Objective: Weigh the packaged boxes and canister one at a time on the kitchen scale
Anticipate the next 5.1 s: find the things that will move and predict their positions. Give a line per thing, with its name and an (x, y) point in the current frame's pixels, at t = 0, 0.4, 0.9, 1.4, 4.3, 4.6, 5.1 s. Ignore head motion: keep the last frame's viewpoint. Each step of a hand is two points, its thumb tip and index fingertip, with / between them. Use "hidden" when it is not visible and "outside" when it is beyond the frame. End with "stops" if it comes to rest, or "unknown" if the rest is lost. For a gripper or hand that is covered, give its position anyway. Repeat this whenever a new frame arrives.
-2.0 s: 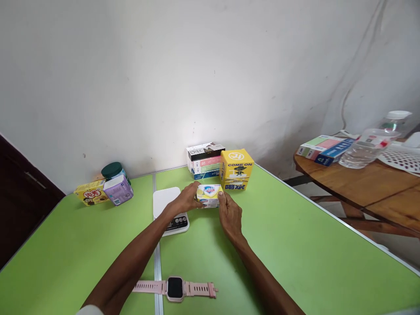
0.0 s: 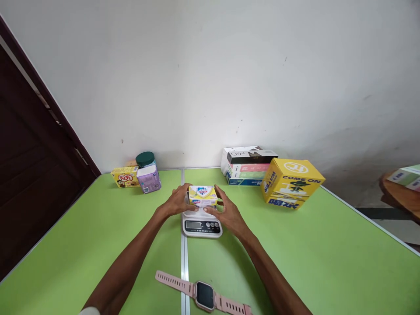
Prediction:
small yellow and white soap box: (202, 195) (189, 196) (123, 202) (126, 187) stops
left hand: (197, 210)/(193, 189) (185, 212)/(179, 196) (123, 212)/(121, 201) (130, 204)/(111, 195) unknown
right hand: (205, 206)/(211, 186) (193, 206)/(195, 190) (129, 207)/(131, 195) unknown

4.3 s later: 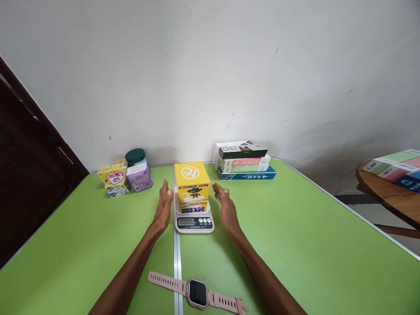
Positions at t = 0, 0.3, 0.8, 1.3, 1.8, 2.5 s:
large yellow COME ON box: (192, 186) (192, 186) (192, 186) (187, 190) (114, 194) (99, 195)
right hand: (223, 190)/(210, 184) (223, 192)/(213, 189) (224, 193)/(214, 188) (197, 204)/(192, 195) (121, 205)/(125, 189) (113, 216)/(122, 191)

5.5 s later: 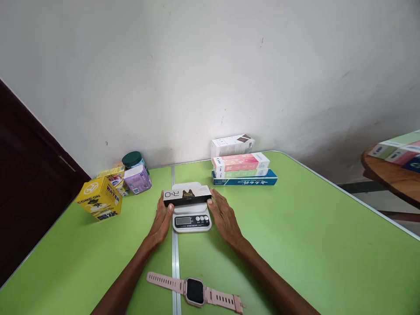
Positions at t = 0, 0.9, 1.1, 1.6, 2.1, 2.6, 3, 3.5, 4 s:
black and white R&O box: (188, 196) (189, 198) (189, 198) (189, 200) (138, 201) (131, 203) (130, 199) stops
right hand: (209, 199)/(205, 188) (223, 197)/(216, 195) (217, 201)/(213, 193) (205, 207)/(206, 197) (146, 200)/(154, 193) (137, 203)/(145, 197) (138, 205)/(142, 192) (238, 183)/(245, 171) (268, 162)/(265, 157)

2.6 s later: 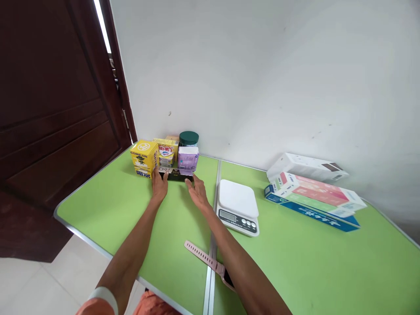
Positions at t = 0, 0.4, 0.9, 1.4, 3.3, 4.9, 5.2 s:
pink toothpaste box: (319, 191) (319, 191) (319, 191) (323, 187) (240, 193) (176, 166) (180, 167)
left hand: (168, 171)/(160, 165) (169, 171)/(161, 163) (220, 179)/(206, 162) (317, 186)/(293, 168) (213, 188)/(206, 177) (171, 170)/(163, 162) (182, 169)/(172, 158)
right hand: (186, 177)/(189, 175) (183, 180)/(189, 170) (328, 210)/(334, 200) (375, 204)/(361, 195) (283, 211)/(271, 201) (187, 173)/(193, 165) (219, 184)/(227, 167)

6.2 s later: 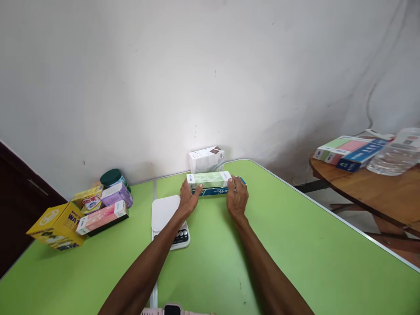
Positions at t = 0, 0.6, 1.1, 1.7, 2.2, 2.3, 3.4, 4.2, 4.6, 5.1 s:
light green toothpaste box: (209, 179) (164, 211) (167, 211) (163, 213) (94, 215) stops
long blue toothpaste box: (214, 190) (214, 190) (214, 190) (214, 190) (214, 190) (214, 190) (214, 190) (212, 185) (169, 203) (167, 209)
left hand: (201, 183)/(189, 176) (148, 225)/(144, 213) (132, 223)/(133, 214) (144, 234)/(138, 216) (82, 222)/(69, 218) (86, 220)/(69, 218) (157, 206)/(141, 191) (200, 181)/(185, 177) (147, 212)/(139, 202) (130, 222)/(130, 213)
right hand: (231, 179)/(228, 175) (183, 212)/(184, 203) unknown

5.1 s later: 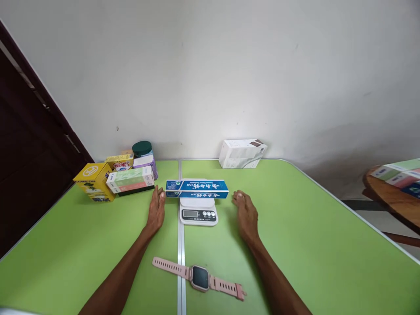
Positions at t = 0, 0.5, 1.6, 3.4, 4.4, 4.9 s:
long blue toothpaste box: (197, 188) (197, 188) (134, 170) stops
white box with brown picture: (242, 153) (242, 153) (242, 153) (258, 175) (196, 185) (197, 184)
left hand: (164, 192)/(159, 184) (163, 194)/(159, 185) (121, 176)/(107, 169) unknown

